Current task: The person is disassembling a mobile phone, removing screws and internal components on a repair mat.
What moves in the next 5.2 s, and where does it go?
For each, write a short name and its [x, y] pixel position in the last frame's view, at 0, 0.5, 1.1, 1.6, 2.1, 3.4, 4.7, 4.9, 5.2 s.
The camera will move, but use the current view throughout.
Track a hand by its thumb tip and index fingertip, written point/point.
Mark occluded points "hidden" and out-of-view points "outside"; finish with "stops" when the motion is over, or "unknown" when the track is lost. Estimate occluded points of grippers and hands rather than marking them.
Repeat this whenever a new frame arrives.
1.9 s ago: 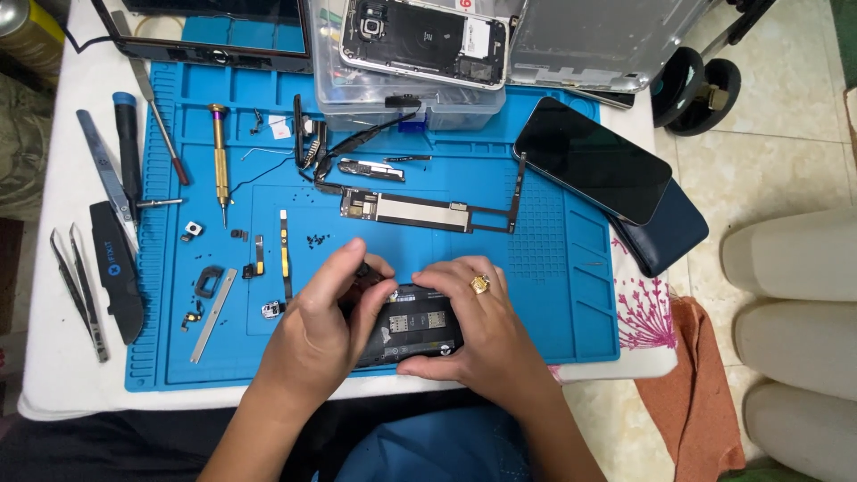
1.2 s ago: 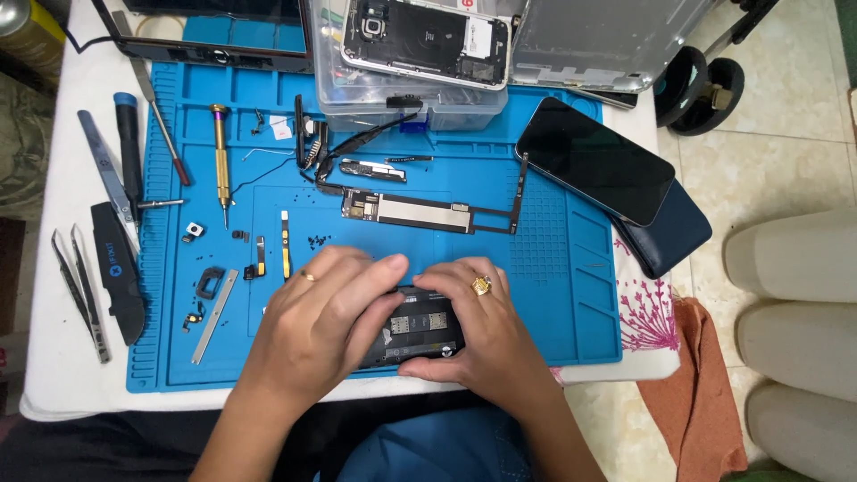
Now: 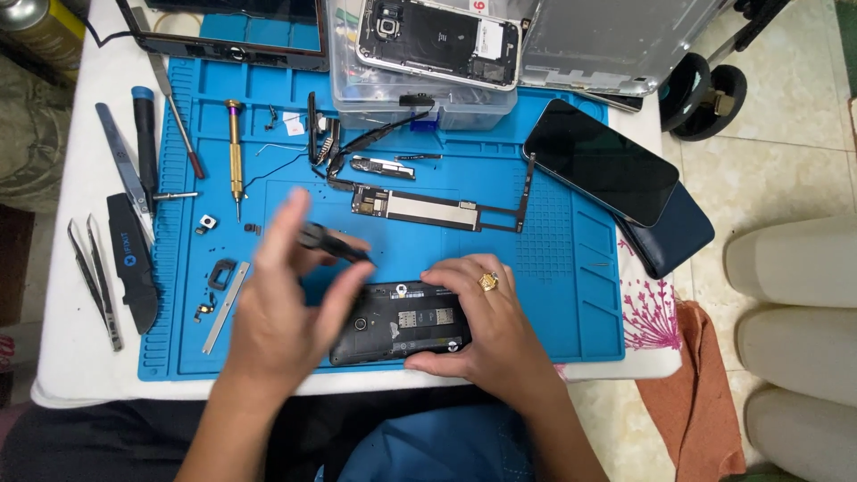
black precision screwdriver: [340, 248] [378, 264] [380, 264] [399, 282] [387, 272] [262, 235] [299, 253] stops
left hand: [365, 270]/[304, 202] [388, 296]/[356, 226] [390, 295]/[363, 233] [393, 298]/[399, 255] [399, 289]/[378, 245] [278, 250]/[273, 255] [312, 263]/[316, 288] stops
right hand: [403, 363]/[425, 280] [402, 364]/[423, 281] [402, 365]/[424, 281] [402, 365]/[422, 281] [402, 365]/[422, 281] [403, 359]/[418, 302] [398, 363]/[414, 297] [397, 364]/[415, 299] [396, 366]/[414, 306]

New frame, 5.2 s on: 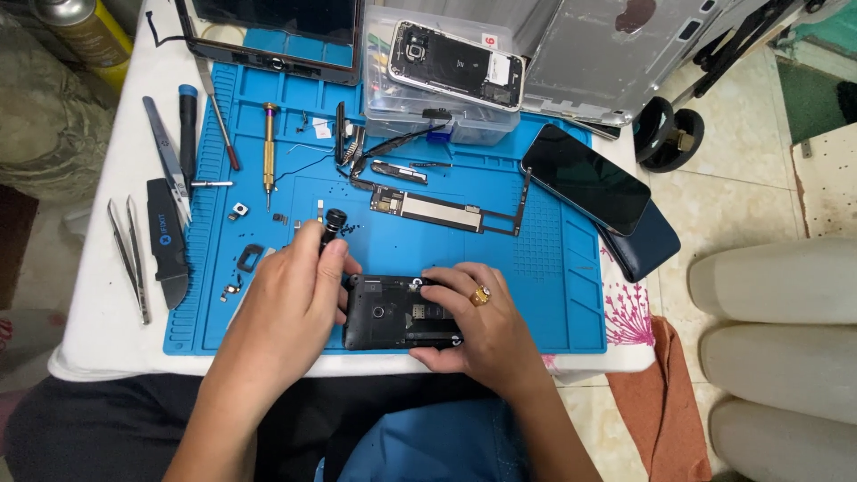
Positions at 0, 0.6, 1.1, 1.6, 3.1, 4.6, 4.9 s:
black precision screwdriver: [329, 236] [329, 237] [325, 234] [250, 224] [127, 251] [147, 262] [147, 262]
black plastic phone midframe: [407, 313] [578, 252] [588, 293] stops
left hand: [342, 242]/[339, 272] [340, 247]/[340, 281] [336, 246]/[321, 276] [267, 213]/[279, 227] [134, 254]/[102, 235] unknown
right hand: [405, 347]/[425, 290] [612, 264]/[536, 226] [603, 285]/[612, 261] [433, 349]/[443, 285] [413, 346]/[424, 282] [409, 337]/[418, 273] [403, 344]/[408, 275]

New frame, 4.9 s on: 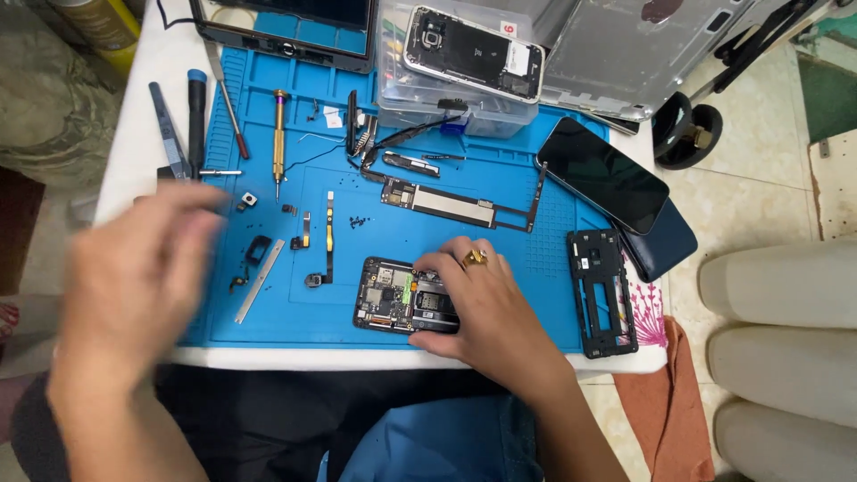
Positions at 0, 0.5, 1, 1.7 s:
left hand: [206, 223]/[215, 201] [376, 280]/[387, 267] [376, 282]/[386, 265] [384, 278]/[385, 268]

